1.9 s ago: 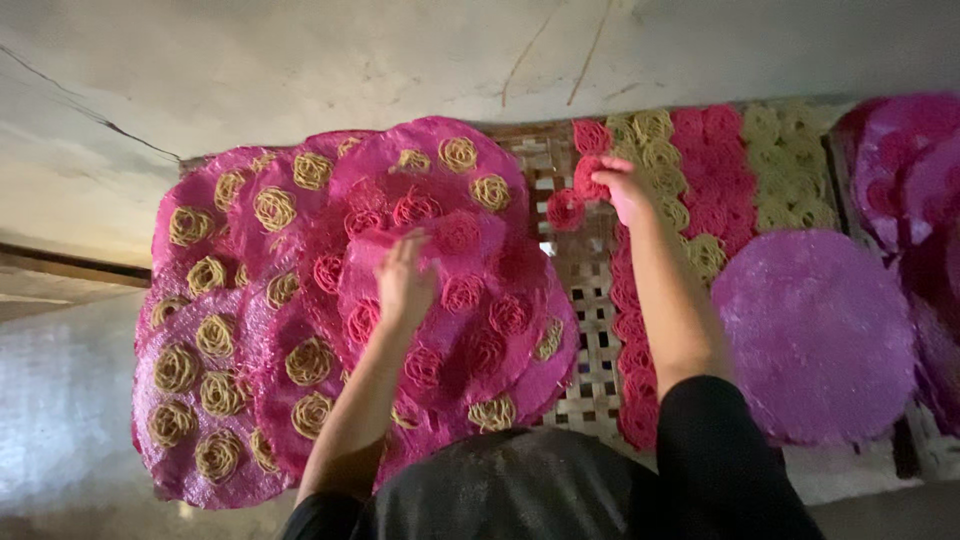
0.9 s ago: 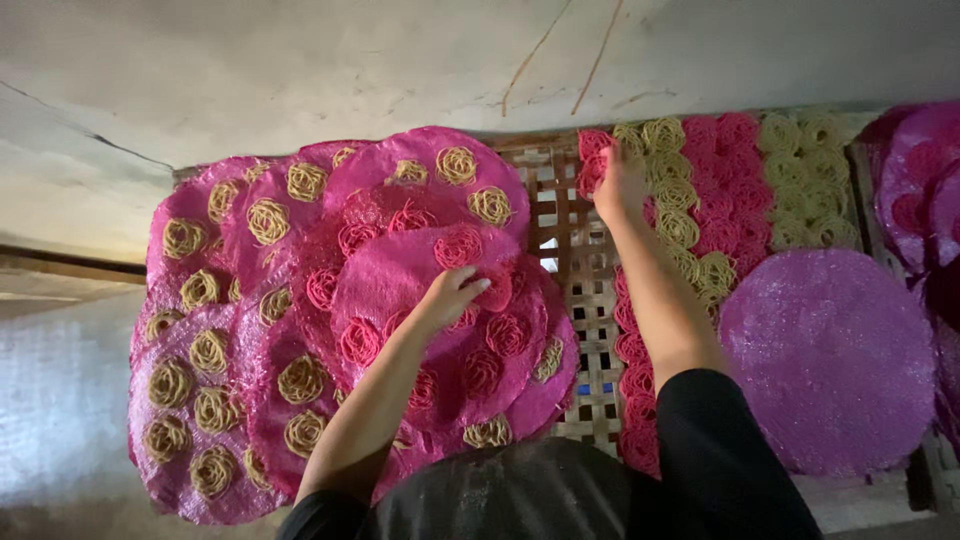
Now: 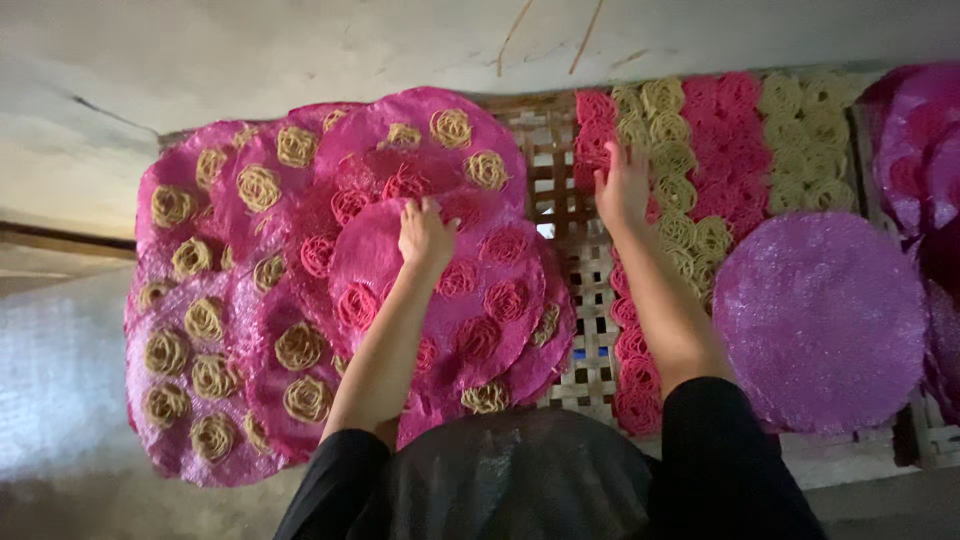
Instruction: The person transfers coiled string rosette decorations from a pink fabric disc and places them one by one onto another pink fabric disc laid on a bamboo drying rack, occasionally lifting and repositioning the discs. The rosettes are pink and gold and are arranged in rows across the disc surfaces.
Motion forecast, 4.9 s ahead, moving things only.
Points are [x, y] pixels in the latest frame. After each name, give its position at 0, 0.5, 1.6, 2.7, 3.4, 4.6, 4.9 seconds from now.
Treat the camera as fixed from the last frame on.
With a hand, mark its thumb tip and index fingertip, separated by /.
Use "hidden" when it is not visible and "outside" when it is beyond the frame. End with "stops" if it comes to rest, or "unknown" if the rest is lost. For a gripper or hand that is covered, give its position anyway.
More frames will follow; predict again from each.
pink fabric disc: [438, 293] [465, 285] [479, 256] [460, 274] [424, 274] [445, 292] [423, 298]
pink string rosette: [462, 210] [518, 215] [594, 227] stops
pink string rosette: [357, 306] [357, 306] hidden [469, 312] [596, 284] [598, 328] [598, 328]
pink string rosette: [403, 296] [403, 296] [403, 296] [403, 296] [403, 296] [506, 317] [580, 308]
left hand: [458, 222]/[430, 203] [517, 231]/[494, 191] [378, 246]/[377, 244] [415, 286]/[427, 270] [369, 336]/[368, 331] [458, 342]/[467, 335] [362, 352]/[363, 338]
right hand: [598, 167]/[607, 146] [526, 207]/[522, 194] [476, 259]/[473, 246] [459, 303]/[459, 285] [601, 261]/[612, 245] [515, 327]/[504, 325] [585, 305]/[589, 296]

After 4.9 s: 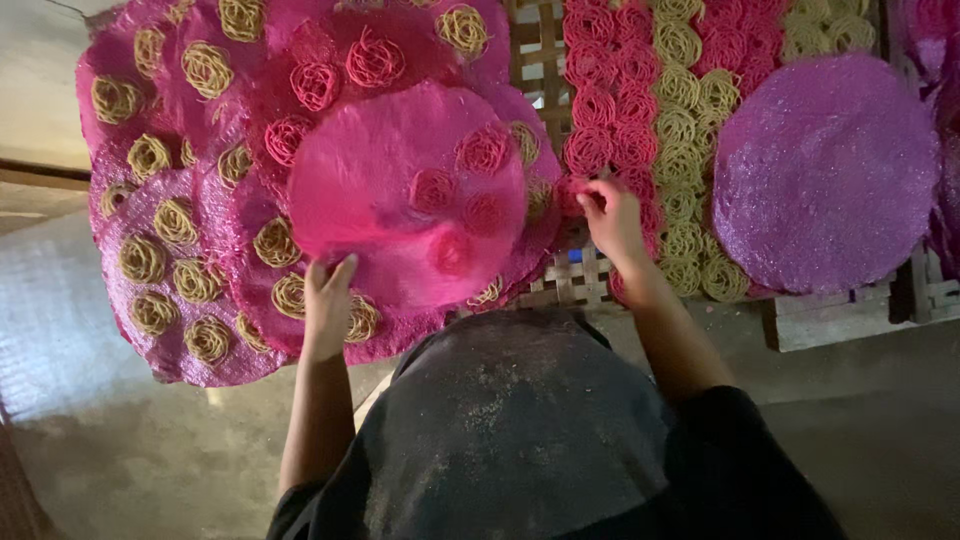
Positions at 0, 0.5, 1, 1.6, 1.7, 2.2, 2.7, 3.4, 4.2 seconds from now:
pink string rosette: [574, 197] [588, 180] [589, 141] [589, 141] [589, 141] hidden hidden hidden hidden
pink string rosette: [451, 251] [451, 251] [451, 251] [568, 222] [589, 216] [596, 209] hidden hidden hidden
pink string rosette: [483, 150] [483, 150] [483, 150] [483, 150] [483, 150] [474, 189] [596, 192] [594, 238] hidden
pink string rosette: [432, 191] [432, 191] [432, 191] [432, 191] [432, 191] [428, 211] [431, 223] [563, 276] [599, 269]
pink string rosette: [485, 216] [485, 216] [485, 216] [485, 216] [485, 216] [485, 216] [485, 216] [485, 216] [499, 274]
left hand: [350, 253]/[350, 241] [390, 284]/[387, 284] [419, 261]/[417, 254] [374, 287]/[364, 276] [376, 285]/[362, 280] [433, 217]/[426, 183] [434, 227]/[434, 213] [533, 282]/[541, 247] [511, 294]/[497, 263]
right hand: [579, 195]/[584, 186] [601, 143]/[616, 134] [505, 187]/[508, 176] [576, 218]/[581, 198] [596, 207]/[603, 189] [477, 204]/[488, 179] [614, 187]/[614, 171] [589, 269]/[573, 253] [522, 259]/[507, 252]

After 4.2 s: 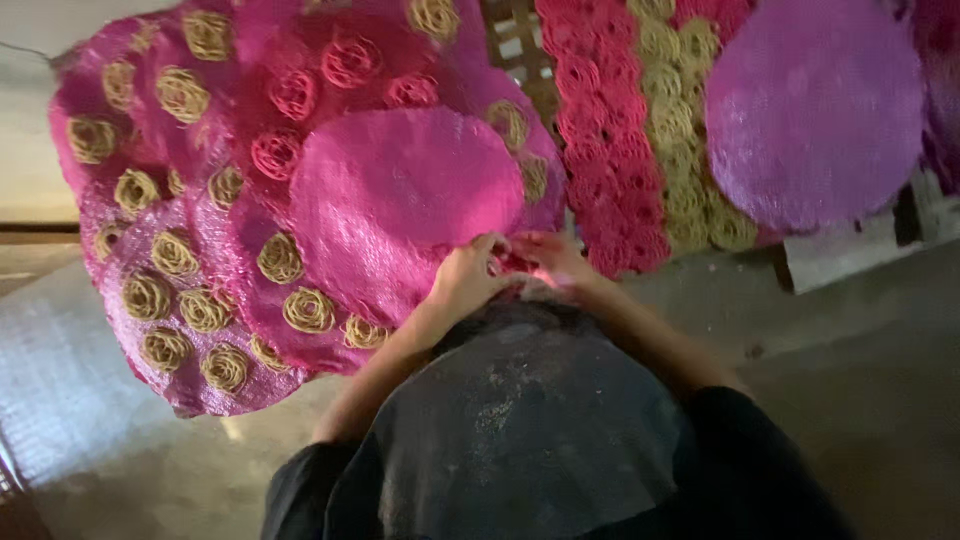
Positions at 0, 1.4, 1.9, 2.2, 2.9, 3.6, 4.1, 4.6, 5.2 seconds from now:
pink fabric disc: [405, 213] [410, 219] [444, 186] [696, 67] [812, 116] stops
red fabric disc: [342, 105] [342, 105] [342, 105] [342, 105] [355, 136] [357, 136] [303, 187] [292, 192] [285, 245]
pink disc with gold rosettes: [382, 262] [382, 262] [382, 262] [382, 262] [382, 262] [388, 244] [734, 58] hidden hidden
pink disc with gold rosettes: [413, 18] [413, 18] [413, 18] [413, 18] [413, 18] [413, 18] [413, 18] [413, 18] [361, 64]
pink string rosette: [507, 258] [595, 257] [595, 257] [595, 257] hidden hidden hidden hidden hidden
left hand: [520, 278]/[500, 250] [441, 257]/[429, 244] [454, 235]/[441, 222] [426, 242]/[418, 232] [335, 221]/[280, 228] [288, 177]/[273, 173] [222, 236]/[206, 232] [234, 256]/[219, 254] [260, 326]/[244, 319]
right hand: [524, 242]/[508, 238] [441, 123]/[440, 101] [508, 109]/[504, 102] [802, 62]/[818, 49] [506, 129]/[507, 87] [498, 77]/[501, 77] outside outside [426, 43]/[445, 30]

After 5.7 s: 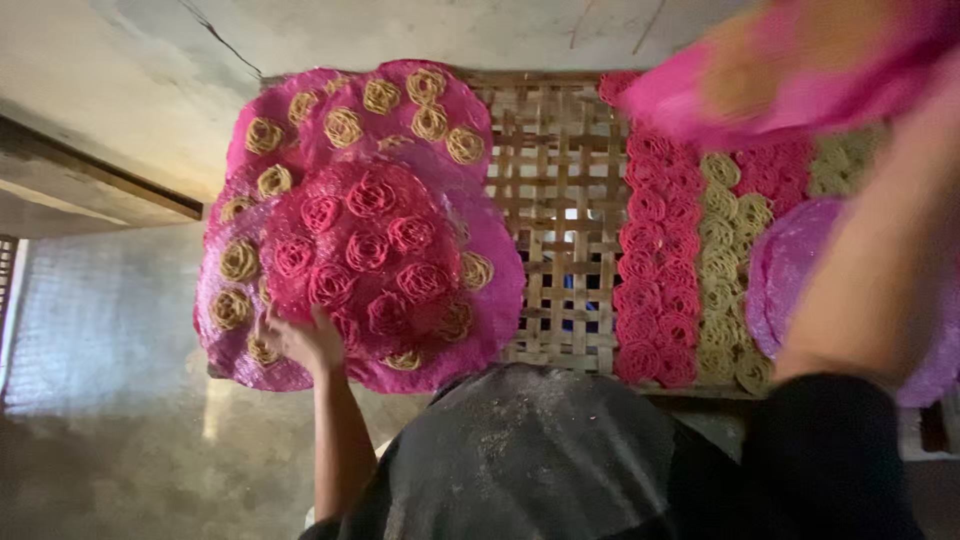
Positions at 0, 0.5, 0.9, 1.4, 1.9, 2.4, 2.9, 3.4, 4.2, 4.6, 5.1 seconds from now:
red fabric disc: [363, 258] [360, 256] [360, 256] [360, 256] [360, 256] [400, 202] [403, 216] [420, 215] [417, 227] [421, 222] [420, 211]
pink string rosette: [372, 197] [372, 197] [372, 197] [461, 200] [600, 119] [616, 123] stops
pink string rosette: [411, 234] [411, 234] [411, 234] [411, 234] [411, 234] [411, 234] [411, 234] [411, 234] [577, 163] [607, 151] [615, 158]
pink string rosette: [321, 212] [321, 212] [321, 212] [321, 212] [321, 212] [321, 212] [321, 212] [402, 159] [404, 169] [407, 161] [592, 193]
left hand: [315, 312]/[277, 301] [382, 222]/[364, 203] [376, 204]/[349, 190] [461, 221]/[445, 199] [403, 208]/[404, 194] [431, 152]/[429, 117] [455, 213]/[450, 200] [424, 185]/[415, 168] [403, 190]/[393, 175] [416, 184]/[404, 160] [460, 236]/[449, 189]

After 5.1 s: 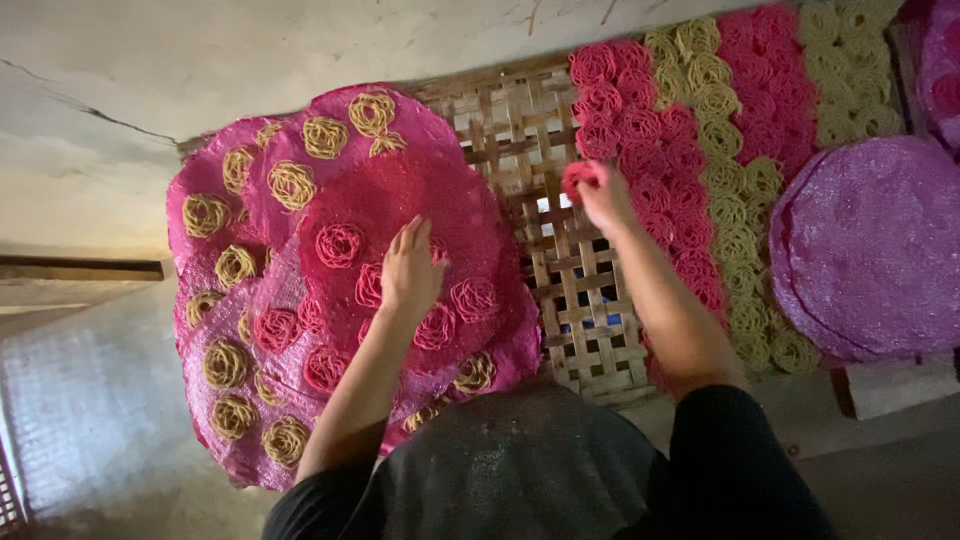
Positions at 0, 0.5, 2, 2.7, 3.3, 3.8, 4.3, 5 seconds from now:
red fabric disc: [402, 262] [402, 262] [402, 262] [419, 257] [406, 247] [406, 247] [406, 247] [438, 279]
pink string rosette: [581, 180] [605, 166] [605, 166] hidden hidden hidden hidden hidden
pink string rosette: [434, 255] [430, 256] [602, 246] [602, 246] hidden hidden hidden hidden
pink string rosette: [474, 299] [474, 299] [541, 340] hidden hidden hidden hidden hidden
pink string rosette: [372, 285] [372, 285] [372, 285] [425, 316] [618, 257] [616, 263] [616, 263] hidden
pink string rosette: [434, 326] [434, 326] [434, 326] [434, 326] [434, 326] [434, 326] [448, 322] [577, 341]
pink string rosette: [383, 337] [383, 337] [383, 337] [389, 331] [394, 327] [490, 372] [619, 284] [620, 288]
left hand: [450, 260]/[426, 212] [421, 252]/[416, 233] [502, 300]/[489, 276] [441, 298]/[440, 287] [395, 328]/[381, 303] [489, 395]/[472, 350] [446, 316]/[438, 292] [404, 304]/[391, 285]
right hand: [581, 185]/[580, 168] [552, 201]/[549, 189] [569, 283]/[552, 282] [525, 288]/[511, 278] [620, 245]/[627, 229] [487, 372]/[475, 365] [626, 285]/[641, 260] [580, 334]/[574, 327]

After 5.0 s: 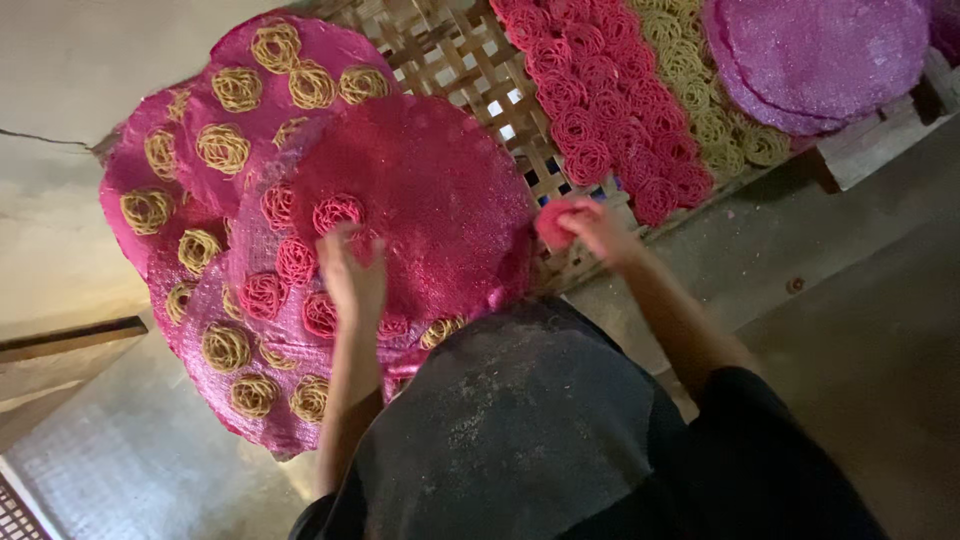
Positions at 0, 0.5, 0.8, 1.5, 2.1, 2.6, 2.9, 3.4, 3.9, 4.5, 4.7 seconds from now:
red fabric disc: [408, 210] [425, 207] [432, 195] [408, 217] [446, 218] [768, 14] [850, 2] [778, 52] stops
translucent purple disc: [330, 262] [330, 262] [330, 262] [330, 262] [330, 262] [330, 262] [330, 262] [330, 262] [330, 262] [341, 236] [326, 228]
pink string rosette: [561, 222] [610, 189] [605, 187] hidden hidden hidden hidden hidden hidden hidden hidden
pink string rosette: [338, 216] [332, 228] [420, 221] [644, 201] [614, 214] [606, 222] hidden hidden hidden hidden hidden
pink string rosette: hidden hidden hidden hidden hidden [385, 213] [385, 213] [385, 213] [388, 205] outside outside
left hand: [383, 245]/[363, 231] [329, 240]/[306, 232] [364, 212]/[360, 203] [313, 264]/[300, 253] [384, 228]/[368, 210] [470, 193]/[476, 173] [421, 262]/[391, 244] [364, 273]/[337, 258] [325, 238]/[311, 223] [275, 206]/[270, 205] [264, 192]/[265, 191]
right hand: [563, 221]/[556, 219] [604, 177]/[620, 147] [466, 212]/[466, 183] [644, 201]/[642, 188] [611, 206]/[615, 184] [864, 49]/[876, 19] [924, 47]/[948, 27] [426, 229]/[417, 209] [410, 211]/[411, 200] outside outside

